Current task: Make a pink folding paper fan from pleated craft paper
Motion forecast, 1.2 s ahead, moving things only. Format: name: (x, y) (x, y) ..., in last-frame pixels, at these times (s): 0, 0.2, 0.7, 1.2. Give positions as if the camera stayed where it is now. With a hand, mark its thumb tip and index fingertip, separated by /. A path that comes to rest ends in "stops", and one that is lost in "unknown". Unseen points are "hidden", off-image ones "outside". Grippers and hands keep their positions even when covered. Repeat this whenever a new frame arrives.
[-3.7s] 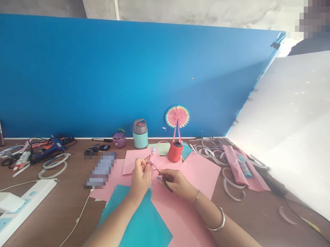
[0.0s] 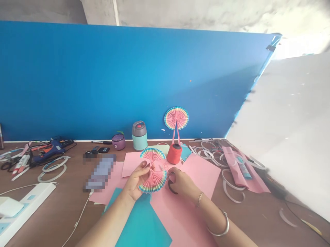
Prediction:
black-handled scissors: (171, 183) (173, 186) (166, 192) (166, 192)
right hand: (173, 184)/(170, 174) (176, 189)/(168, 174) (169, 185)/(165, 175) (165, 174)/(163, 174)

